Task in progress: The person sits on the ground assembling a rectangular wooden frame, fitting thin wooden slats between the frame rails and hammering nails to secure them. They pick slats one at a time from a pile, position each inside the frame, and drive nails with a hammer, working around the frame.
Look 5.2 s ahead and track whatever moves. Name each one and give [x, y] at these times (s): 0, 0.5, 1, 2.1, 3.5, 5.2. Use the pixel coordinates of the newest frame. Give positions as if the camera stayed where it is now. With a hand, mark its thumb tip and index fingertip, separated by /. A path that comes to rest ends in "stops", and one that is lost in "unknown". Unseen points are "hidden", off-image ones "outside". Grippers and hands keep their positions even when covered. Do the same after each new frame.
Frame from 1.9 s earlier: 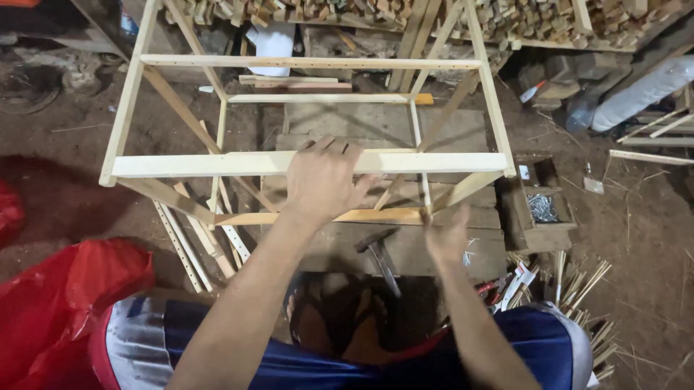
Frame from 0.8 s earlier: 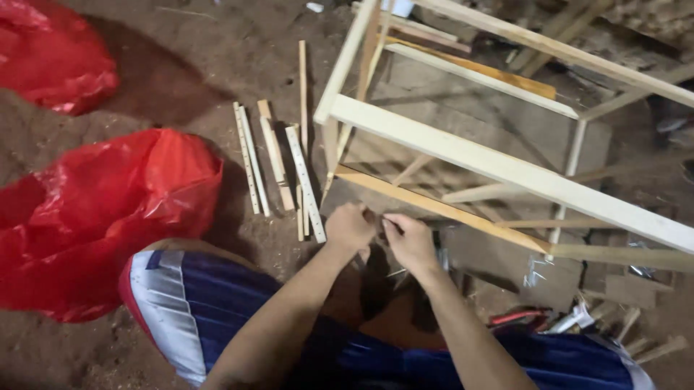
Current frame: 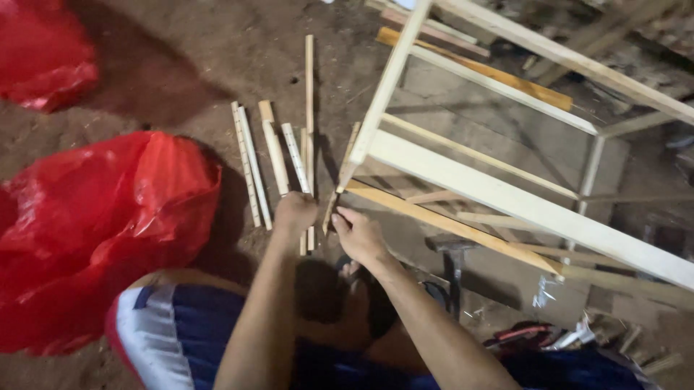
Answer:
rectangular wooden frame: [510, 146] [510, 146] [531, 123] [566, 186] [596, 200] [646, 151]
pale wide slat with drilled holes: [300, 175] [388, 268] [440, 267] [440, 149] [422, 96] [503, 133]
left hand: [312, 201]/[312, 211] [393, 252]/[382, 250] [527, 199]/[537, 176] [665, 82]/outside [631, 22]/outside [591, 129]/[592, 116]
right hand: [333, 220]/[336, 213] [416, 307]/[406, 298] [463, 319]/[452, 303] [464, 207]/[462, 188] [446, 141]/[432, 136] [498, 163]/[490, 156]

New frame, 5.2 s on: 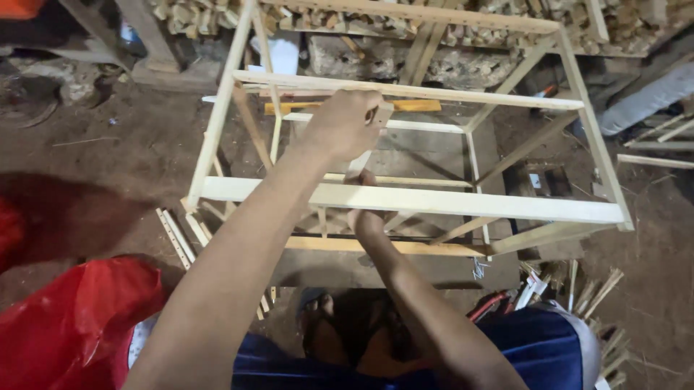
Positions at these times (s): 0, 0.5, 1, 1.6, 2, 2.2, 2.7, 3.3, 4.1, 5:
rectangular wooden frame: [401, 135] [401, 135] [396, 139] [386, 140] [382, 139] [383, 140] [386, 139] [390, 128] [394, 133] [385, 142]
pale wide slat with drilled holes: [364, 149] [398, 148] [427, 139] [427, 144] [407, 158] [416, 147] [405, 143] [390, 135] [393, 139] [392, 130]
left hand: [374, 133]/[374, 123] [406, 121]/[410, 103] [439, 222]/[413, 195] [428, 219]/[413, 197] [397, 115]/[396, 70] [404, 109]/[395, 95] [394, 109]/[395, 115] [392, 117]/[392, 110] [397, 115]/[399, 106] [397, 99]/[395, 98]
right hand: [371, 174]/[364, 171] [427, 202]/[434, 180] [409, 160]/[406, 155] [399, 163]/[403, 158] [398, 165]/[395, 164] [399, 160]/[397, 160] [393, 153]/[391, 153] [372, 153]/[388, 157] [367, 165]/[381, 162] [411, 260]/[414, 256]

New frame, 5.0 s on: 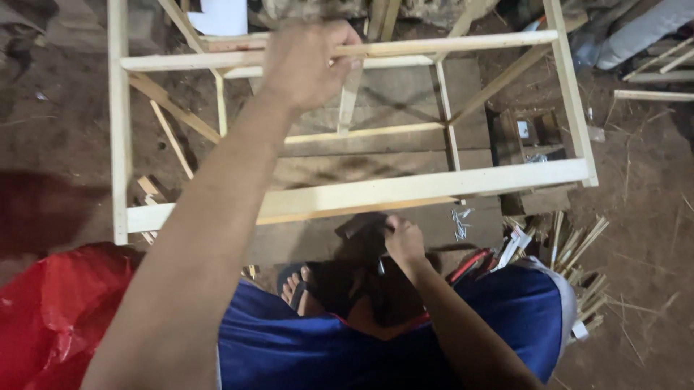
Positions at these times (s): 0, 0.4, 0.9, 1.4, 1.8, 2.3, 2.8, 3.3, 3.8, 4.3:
rectangular wooden frame: [347, 108] [349, 100] [352, 93] [356, 86] [349, 90] [343, 105] [346, 94] [347, 96] [349, 97] [346, 102]
left hand: [352, 59]/[349, 58] [340, 73]/[352, 58] [353, 68]/[352, 65] [356, 50]/[365, 34] [354, 51]/[357, 23] [345, 52]/[340, 44] [339, 59]/[343, 47] [353, 68]/[354, 48] [349, 50]/[344, 43] [350, 54]/[348, 47]
right hand: [386, 229]/[390, 224] [391, 234]/[389, 238] [389, 230]/[388, 230] [369, 230]/[367, 220] [397, 200]/[394, 189] [388, 230]/[394, 224] [392, 231]/[392, 225] [383, 185]/[380, 181] [426, 193]/[444, 180] [438, 182]/[432, 169]

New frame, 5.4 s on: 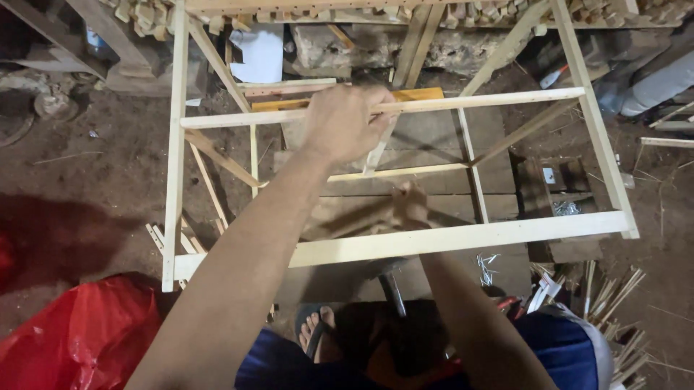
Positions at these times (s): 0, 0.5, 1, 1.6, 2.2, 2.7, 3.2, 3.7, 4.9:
hammer: [389, 285] [389, 285] [389, 285] [389, 285] [389, 285] [403, 284] [396, 310] [450, 105] [471, 101]
small metal nail: hidden [437, 238] [408, 116] [406, 110] [408, 110] [392, 106] [393, 100] [392, 105] hidden
left hand: [381, 119]/[385, 112] [389, 122]/[395, 95] [403, 125]/[405, 119] [403, 118]/[402, 119] [401, 117]/[404, 113] [392, 103]/[395, 109] [390, 100]/[391, 104] [388, 111]/[392, 105] [374, 119]/[371, 108]
right hand: [401, 184]/[400, 192] [423, 242]/[425, 240] [413, 129]/[407, 127] [445, 112]/[442, 105] [418, 130]/[428, 115] [399, 303]/[416, 288] [414, 351]/[406, 344] [462, 160]/[456, 102] [473, 144]/[471, 93]

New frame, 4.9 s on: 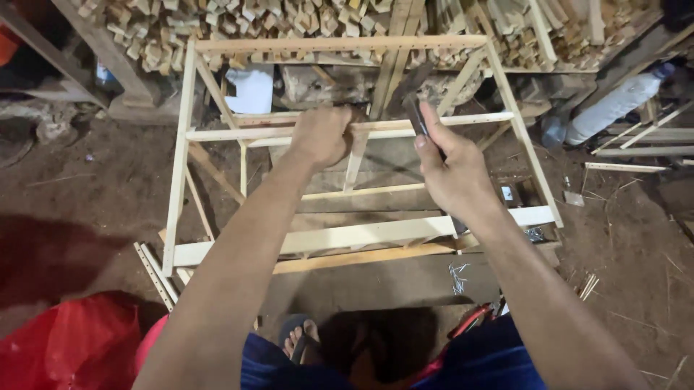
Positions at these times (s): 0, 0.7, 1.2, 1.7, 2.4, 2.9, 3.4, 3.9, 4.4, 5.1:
rectangular wooden frame: [356, 154] [356, 154] [356, 154] [356, 154] [356, 154] [356, 154] [356, 154] [356, 154] [352, 152] [359, 169]
hammer: [416, 110] [407, 106] [388, 117] [398, 103] [385, 113] [399, 94] [380, 113] [405, 243] [365, 287] [361, 304]
left hand: [347, 135]/[344, 126] [352, 131]/[359, 126] [352, 135]/[357, 133] [356, 138]/[356, 133] [351, 142]/[344, 140] [353, 139]/[355, 135] [353, 137]/[350, 138] [361, 132]/[351, 129] [388, 229]/[365, 213] [248, 336]/[244, 332]
right hand: [419, 142]/[416, 105] [416, 143]/[413, 106] [398, 148]/[388, 110] [401, 143]/[401, 95] [397, 145]/[392, 105] [404, 140]/[410, 90] [394, 149]/[395, 104] [422, 285]/[415, 235] [359, 309]/[368, 304] [275, 332]/[275, 322]

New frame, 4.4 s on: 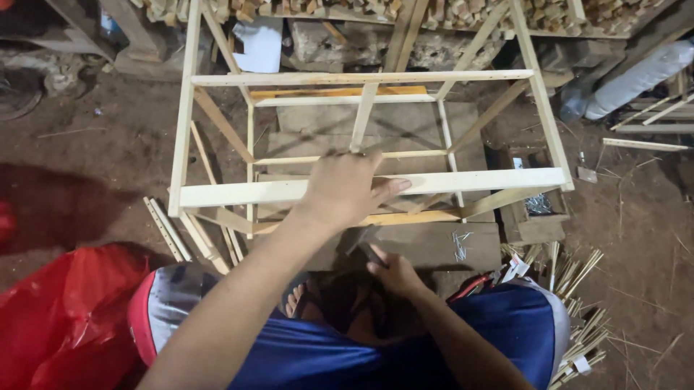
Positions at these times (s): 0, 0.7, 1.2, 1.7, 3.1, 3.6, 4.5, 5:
rectangular wooden frame: [365, 114] [371, 137] [371, 137] [371, 137] [371, 137] [371, 137] [380, 122] [399, 128]
hammer: [371, 249] [371, 268] stops
thin tan slat with drilled holes: hidden [247, 225] [247, 225] [247, 225] [221, 248] [212, 249] [340, 247] [346, 192]
left hand: [399, 183]/[376, 169] [258, 285]/[254, 281] [193, 302]/[192, 306] [206, 303]/[207, 305] [247, 291]/[246, 292] [233, 294]/[237, 291] [307, 225]/[274, 183] [326, 197]/[311, 184]
right hand: [365, 269]/[373, 267] [283, 285]/[283, 276] [227, 294]/[228, 288] [242, 285]/[249, 290] [246, 289]/[258, 286] [242, 295]/[248, 293] [348, 299]/[345, 296] [348, 248]/[357, 253]

